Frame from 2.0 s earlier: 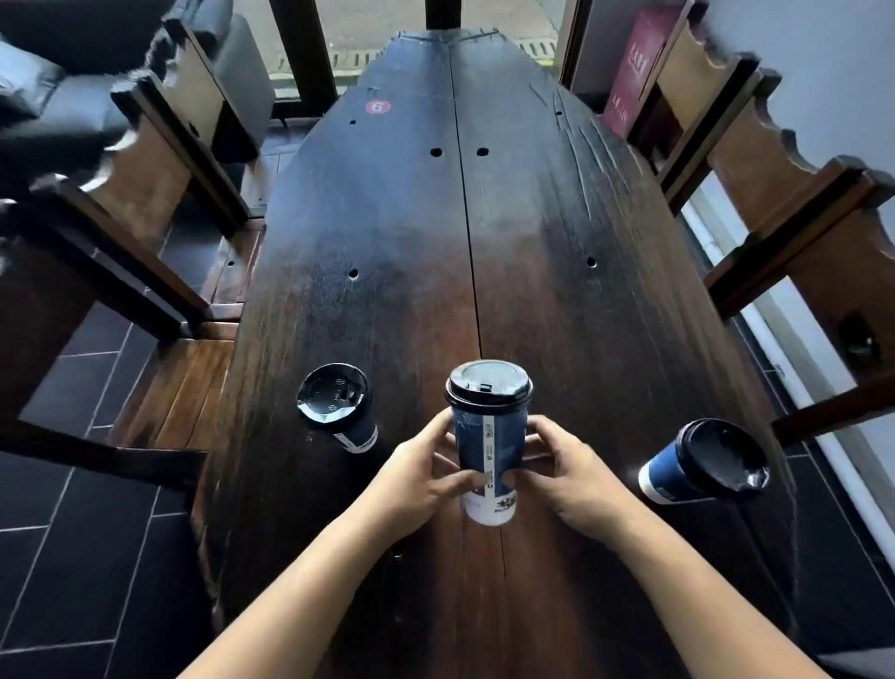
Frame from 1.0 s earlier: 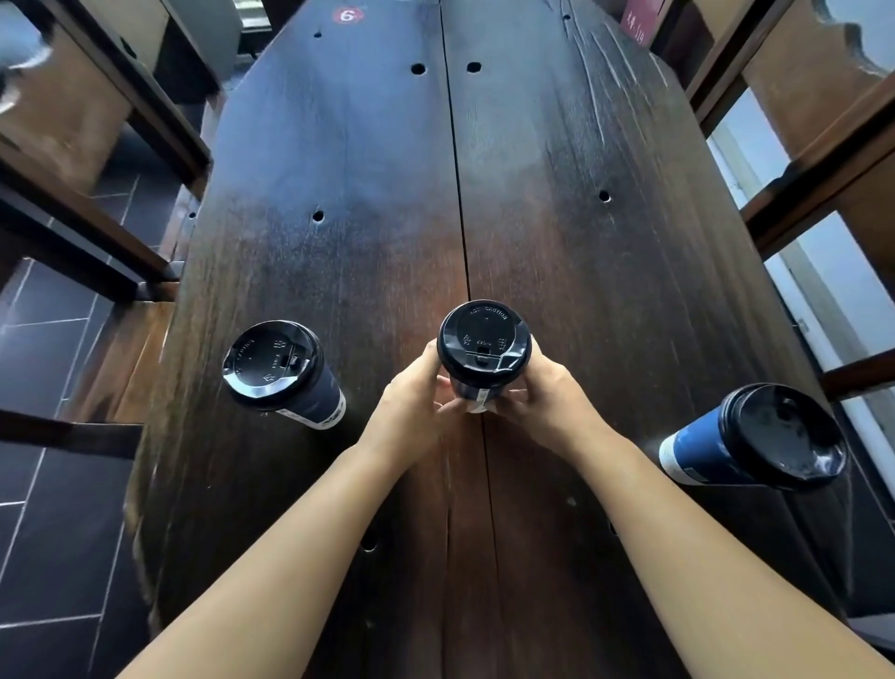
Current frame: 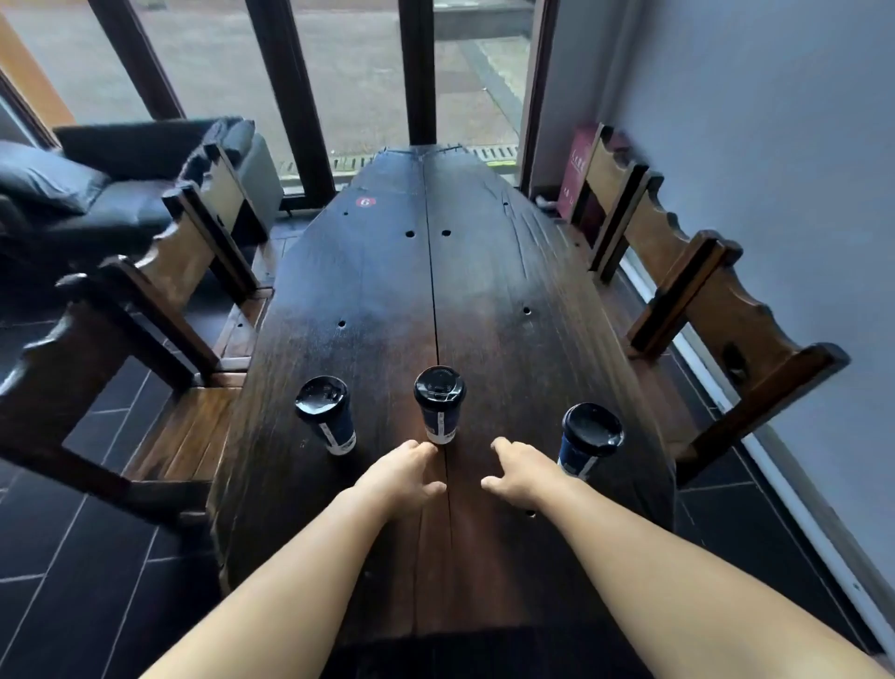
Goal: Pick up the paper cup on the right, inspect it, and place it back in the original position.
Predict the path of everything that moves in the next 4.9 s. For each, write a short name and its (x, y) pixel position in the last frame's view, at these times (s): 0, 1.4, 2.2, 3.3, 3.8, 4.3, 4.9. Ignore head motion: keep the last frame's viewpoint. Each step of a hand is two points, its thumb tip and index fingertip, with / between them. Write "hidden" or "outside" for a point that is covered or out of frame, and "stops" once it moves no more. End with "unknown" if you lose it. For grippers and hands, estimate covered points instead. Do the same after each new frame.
blue paper cup with black lid: (587, 438) (585, 445) (554, 472) (509, 508) (498, 485) (522, 469) (515, 484)
left hand: (445, 481)/(433, 450) (591, 470)/(583, 434) (565, 501)/(534, 428) (524, 572)/(478, 457) (510, 515)/(492, 467) (526, 499)/(520, 452) (525, 508)/(519, 472)
right hand: (483, 478)/(496, 448) (589, 452)/(604, 405) (570, 398)/(576, 403) (511, 416)/(525, 422) (494, 472)/(508, 436) (512, 431)/(514, 420) (487, 435)/(513, 450)

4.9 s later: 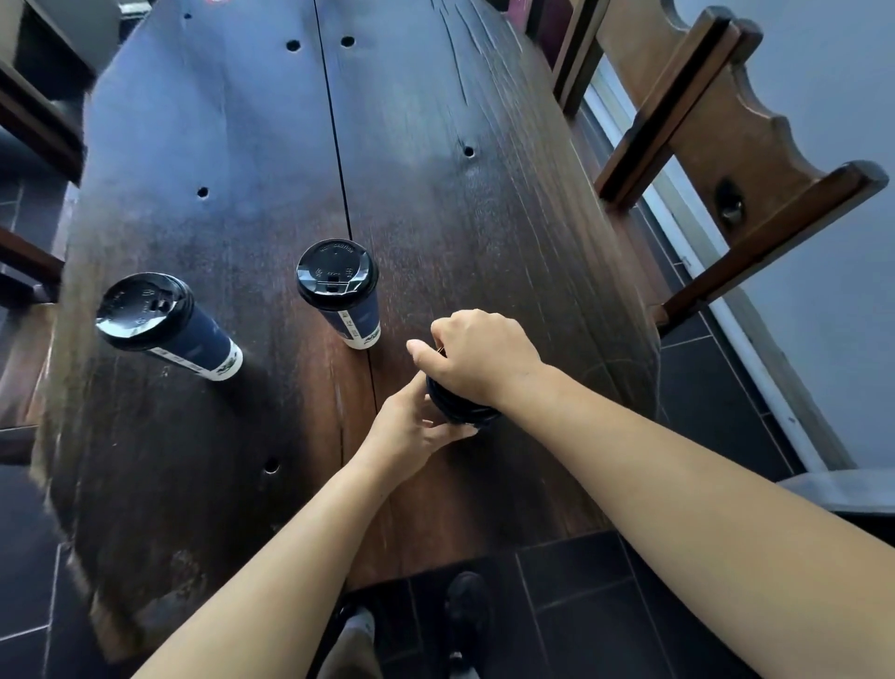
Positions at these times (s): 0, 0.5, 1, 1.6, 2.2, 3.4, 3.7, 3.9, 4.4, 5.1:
blue paper cup with black lid: (459, 398) (456, 402) (458, 398) (488, 484) (554, 654) outside outside outside outside outside
left hand: (474, 427)/(463, 382) (469, 435)/(461, 391) (475, 436)/(467, 381) (519, 506)/(493, 420) outside/(517, 464) (4, 650)/(263, 559) outside/(321, 588) outside/(259, 562) outside/(164, 597) outside/(290, 671)
right hand: (411, 340)/(452, 356) (431, 340)/(448, 352) (421, 331)/(454, 351) (519, 341)/(481, 309) unknown

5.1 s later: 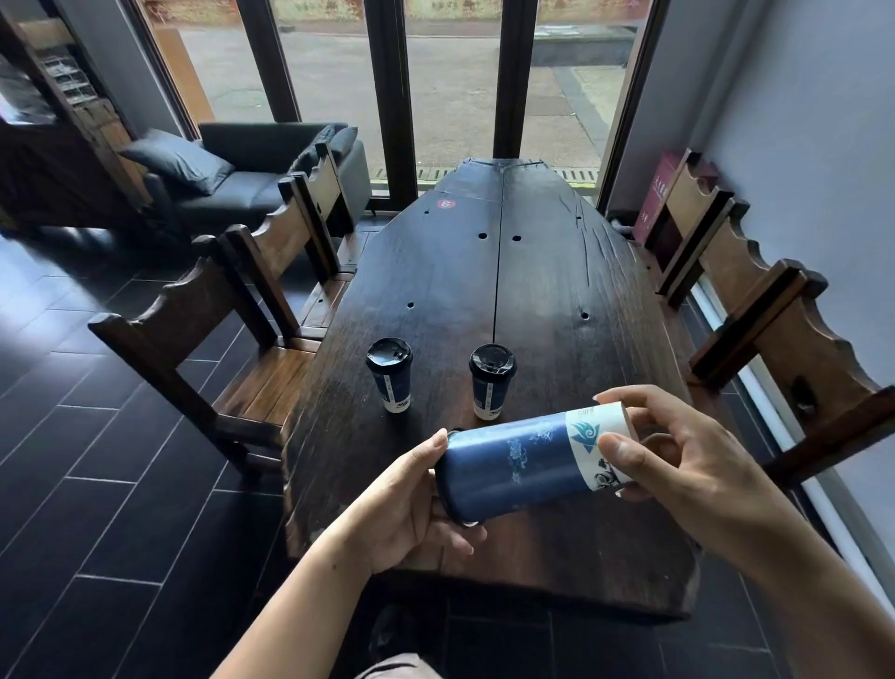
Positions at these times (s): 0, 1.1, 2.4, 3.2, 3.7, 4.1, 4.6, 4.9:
blue paper cup with black lid: (531, 461) (557, 431) (546, 463) (550, 473) (551, 467) (602, 441) (614, 427) (606, 395)
left hand: (456, 434)/(497, 458) (469, 418)/(505, 427) (471, 486)/(477, 418) (472, 446)/(494, 436) (489, 425)/(498, 402) (595, 439)/(564, 401) (612, 450)/(597, 401) (606, 424)/(595, 394)
right hand: (613, 447)/(594, 406) (641, 428)/(627, 395) (619, 428)/(603, 437) (629, 464)/(607, 427) (603, 499)/(587, 451) (608, 501)/(607, 446) (618, 467)/(611, 428) (605, 439)/(610, 403)

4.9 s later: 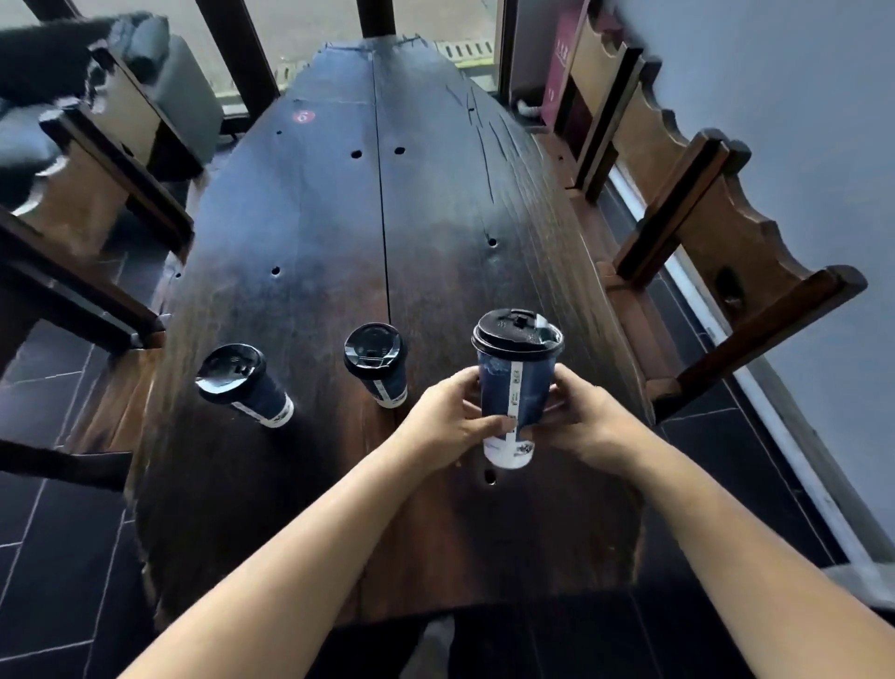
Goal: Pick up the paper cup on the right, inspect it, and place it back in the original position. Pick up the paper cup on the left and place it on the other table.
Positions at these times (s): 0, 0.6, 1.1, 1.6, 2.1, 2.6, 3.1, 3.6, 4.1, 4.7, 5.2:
blue paper cup with black lid: (515, 386) (522, 349) (523, 351) (523, 354) (523, 354) (523, 354) (523, 354) (523, 354) (523, 354) (523, 354) hidden
blue paper cup with black lid: (246, 386) (246, 386) (246, 386) (246, 386) (246, 386) (246, 386) (246, 386) (252, 379) (226, 383) (120, 421) outside
left hand: (519, 427)/(503, 380) (519, 383)/(506, 346) (519, 386)/(508, 348) (505, 418)/(481, 364) (493, 468)/(465, 413) (362, 506)/(344, 453) (223, 478)/(211, 448) (249, 415)/(237, 368) (221, 392)/(210, 372) (110, 428)/(97, 394) outside
right hand: (522, 442)/(523, 388) (525, 387)/(528, 350) (528, 387)/(528, 354) (535, 420)/(550, 396) (550, 471)/(567, 434) (427, 497)/(446, 453) (280, 454)/(305, 413) (278, 424)/(278, 372) (223, 402)/(244, 372) (98, 423)/(135, 375) outside

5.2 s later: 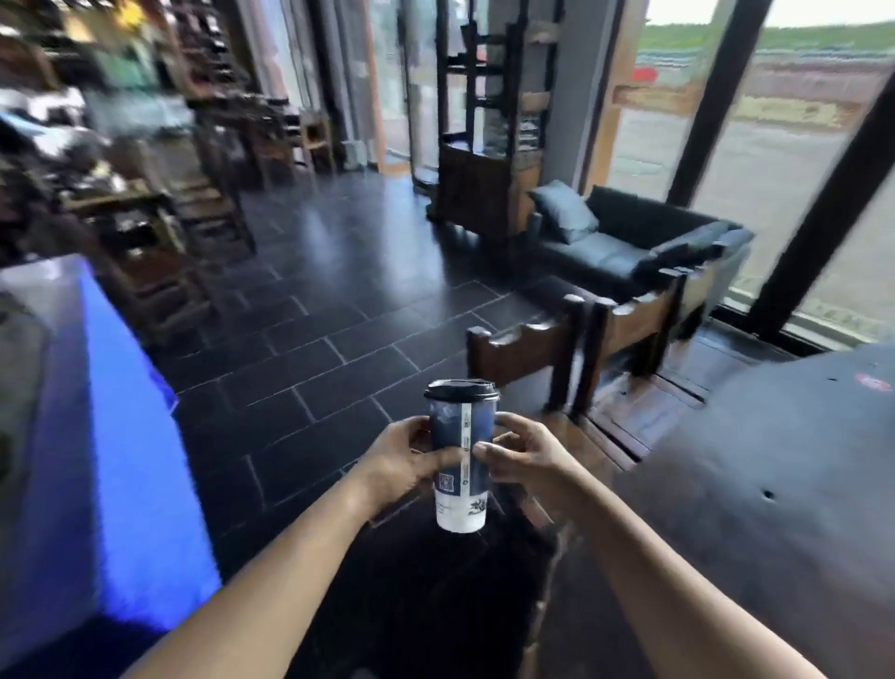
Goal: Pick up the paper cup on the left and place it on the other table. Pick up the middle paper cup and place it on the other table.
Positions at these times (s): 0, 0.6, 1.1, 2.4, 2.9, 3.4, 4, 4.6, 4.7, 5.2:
blue paper cup with black lid: (461, 454) (118, 365) outside outside outside outside outside hidden hidden hidden
left hand: (463, 458)/(458, 434) (109, 356)/(101, 355) outside outside outside outside outside outside outside outside
right hand: (472, 450)/(471, 432) (127, 357)/(130, 354) outside outside outside outside outside outside outside outside

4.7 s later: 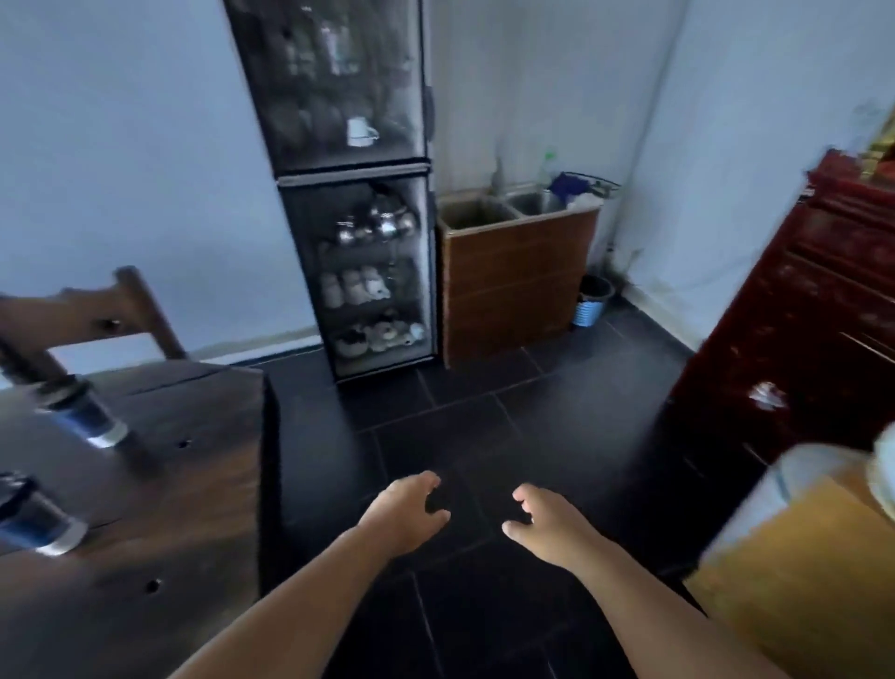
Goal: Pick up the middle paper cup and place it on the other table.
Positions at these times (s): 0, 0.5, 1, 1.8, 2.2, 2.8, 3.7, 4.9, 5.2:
blue paper cup with black lid: (31, 515) (31, 515) (31, 515) (10, 513) (15, 518) (92, 411) (62, 620) hidden hidden
left hand: (447, 510)/(437, 477) (274, 432)/(251, 427) (164, 458)/(132, 472) (47, 523)/outside (38, 513)/outside (80, 402)/(59, 418) (50, 601)/outside unknown
right hand: (506, 522)/(516, 493) (315, 400)/(314, 388) (202, 403)/(189, 401) (47, 490)/(7, 505) (44, 503)/(11, 510) (89, 395)/(77, 412) (36, 597)/(22, 632) unknown

